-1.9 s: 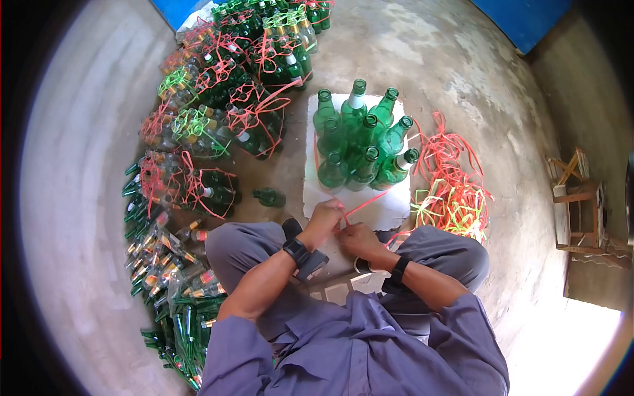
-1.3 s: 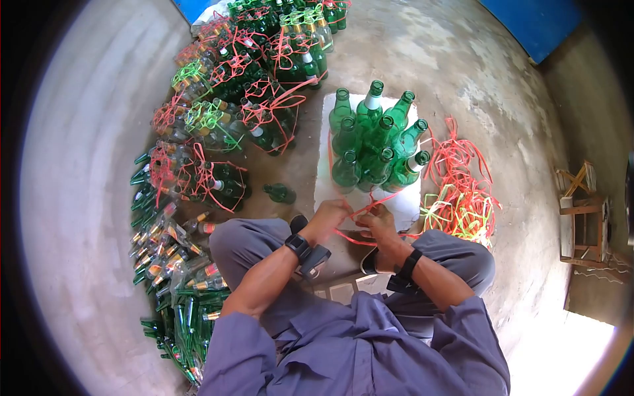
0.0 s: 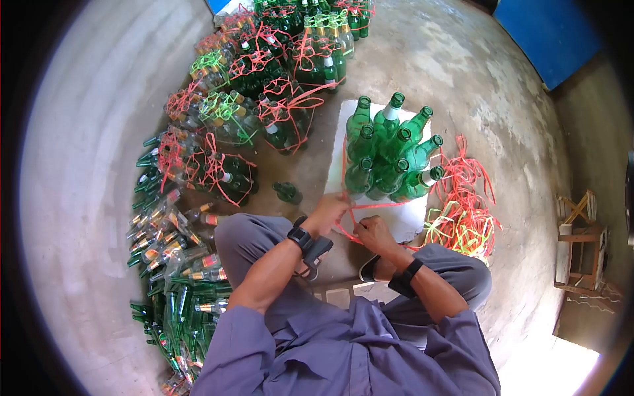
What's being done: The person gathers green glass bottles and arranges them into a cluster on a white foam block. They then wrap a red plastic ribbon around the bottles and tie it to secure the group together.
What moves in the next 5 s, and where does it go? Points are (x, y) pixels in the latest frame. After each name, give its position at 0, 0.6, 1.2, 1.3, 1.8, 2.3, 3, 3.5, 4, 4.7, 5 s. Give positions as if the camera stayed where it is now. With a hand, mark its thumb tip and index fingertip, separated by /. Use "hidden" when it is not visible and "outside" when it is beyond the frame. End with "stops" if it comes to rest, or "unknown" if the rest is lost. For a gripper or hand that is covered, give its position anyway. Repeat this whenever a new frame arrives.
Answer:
red plastic ribbon: (353, 216) (356, 208) (359, 207) (360, 207) (360, 210) (342, 205) (346, 201) (350, 202) (344, 195) stops
left hand: (355, 203)/(350, 205) (355, 206)/(354, 208) (356, 205)/(350, 212) (353, 207)/(347, 214) (352, 207)/(350, 211) (337, 197)/(336, 193) (337, 177)/(335, 178) (335, 184)/(334, 184) (330, 172)/(333, 178) (333, 163)/(332, 166) (329, 162)/(329, 168)
right hand: (357, 226)/(358, 230) (365, 203)/(374, 207) (368, 211)/(375, 206) (371, 215)/(375, 213) (357, 217)/(352, 217) (341, 211)/(343, 222) (358, 220)/(361, 223) (357, 224)/(361, 228) (343, 224)/(347, 224) (348, 197)/(349, 211) (355, 199)/(355, 213)

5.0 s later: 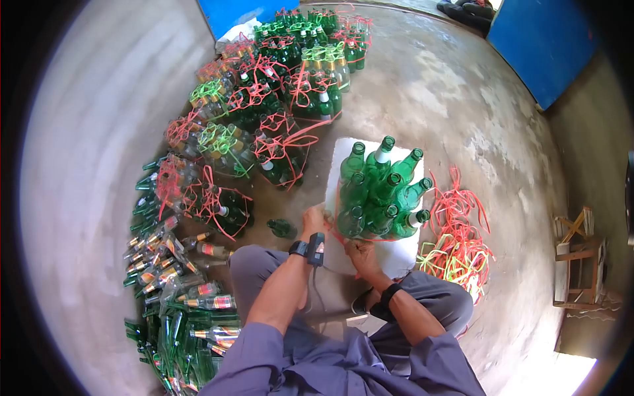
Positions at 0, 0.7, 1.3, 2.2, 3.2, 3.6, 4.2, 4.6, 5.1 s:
left hand: (322, 201)/(322, 208) (337, 237)/(337, 235) (344, 241)/(346, 243) (339, 236)/(343, 241) (340, 234)/(343, 236) stops
right hand: (346, 239)/(346, 252) (350, 248)/(347, 257) (345, 255)/(343, 265) (417, 239)/(414, 238) (373, 223)/(377, 232) (375, 232)/(380, 228) (382, 189)/(397, 182) (382, 198)/(399, 201) (383, 198)/(400, 200)

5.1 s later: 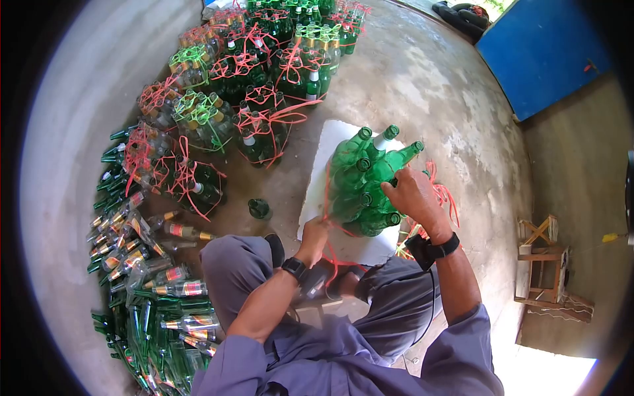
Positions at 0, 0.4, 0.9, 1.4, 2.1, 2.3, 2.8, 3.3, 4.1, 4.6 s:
right hand: (385, 186)/(401, 189) (399, 171)/(410, 160) (382, 142)/(389, 135) (388, 131)/(392, 128) (390, 150)/(387, 132) (380, 152)/(380, 139) (361, 144)/(367, 134) (371, 146)/(374, 130) (469, 232)/(476, 219) (457, 291)/(460, 284)

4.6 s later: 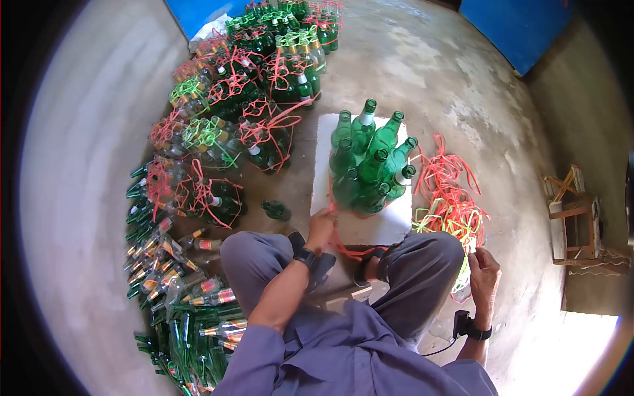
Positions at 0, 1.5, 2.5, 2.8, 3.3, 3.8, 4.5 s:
left hand: (334, 214)/(336, 218) (330, 219)/(334, 219) (326, 204)/(324, 210) (324, 193)/(316, 198) (319, 202)/(319, 207) (325, 204)/(328, 206) (329, 209)/(331, 203)
right hand: (472, 255)/(476, 248) (331, 227)/(330, 226) (338, 209)/(342, 211) (341, 209)/(345, 210) (340, 209)/(344, 209) (338, 215)/(339, 215) (324, 222)/(325, 222)

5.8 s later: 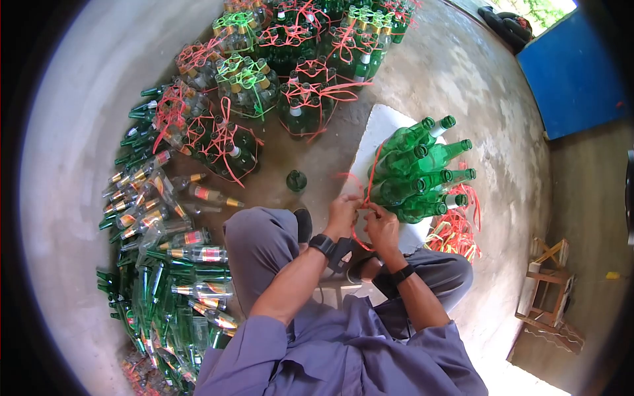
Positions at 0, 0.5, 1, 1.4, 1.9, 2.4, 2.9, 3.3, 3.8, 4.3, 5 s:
left hand: (360, 201)/(360, 198) (367, 204)/(366, 201) (369, 204)/(370, 205) (367, 204)/(368, 203) (365, 205)/(367, 203) (362, 192)/(360, 186) (354, 191)/(351, 184) (351, 195)/(349, 191) (352, 207)/(351, 205) (352, 221)/(354, 220) (357, 229)/(358, 224)
right hand: (371, 215)/(367, 206) (366, 214)/(364, 204) (367, 209)/(364, 210) (372, 207)/(372, 208) (366, 206)/(367, 204) (379, 209)/(378, 213) (382, 211)/(380, 215) (374, 215)/(373, 219) (357, 203)/(355, 203) (360, 202)/(358, 208) (300, 185)/(300, 175)

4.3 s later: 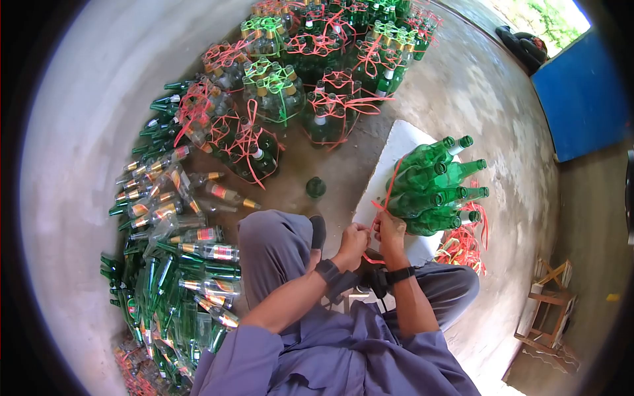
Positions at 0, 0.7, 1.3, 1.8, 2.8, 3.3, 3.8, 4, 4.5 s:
red plastic ribbon: (380, 211) (386, 210) (384, 260) (387, 241) (421, 234) (419, 193) (428, 203) (422, 213) (416, 205)
left hand: (369, 230)/(371, 230) (372, 238)/(373, 234) (383, 234)/(387, 239) (391, 259)/(395, 267) (409, 253)/(410, 263) (422, 206)/(422, 212) (418, 209)/(419, 214) (413, 212)/(413, 216) (403, 203)/(404, 214)
right hand: (378, 212)/(375, 218) (322, 191)/(322, 182) (365, 211)/(372, 200) (385, 215)/(377, 225) (422, 189)/(416, 198) (435, 190)/(425, 183) (456, 209)/(452, 204) (449, 215)/(452, 209) (436, 206)/(439, 194)

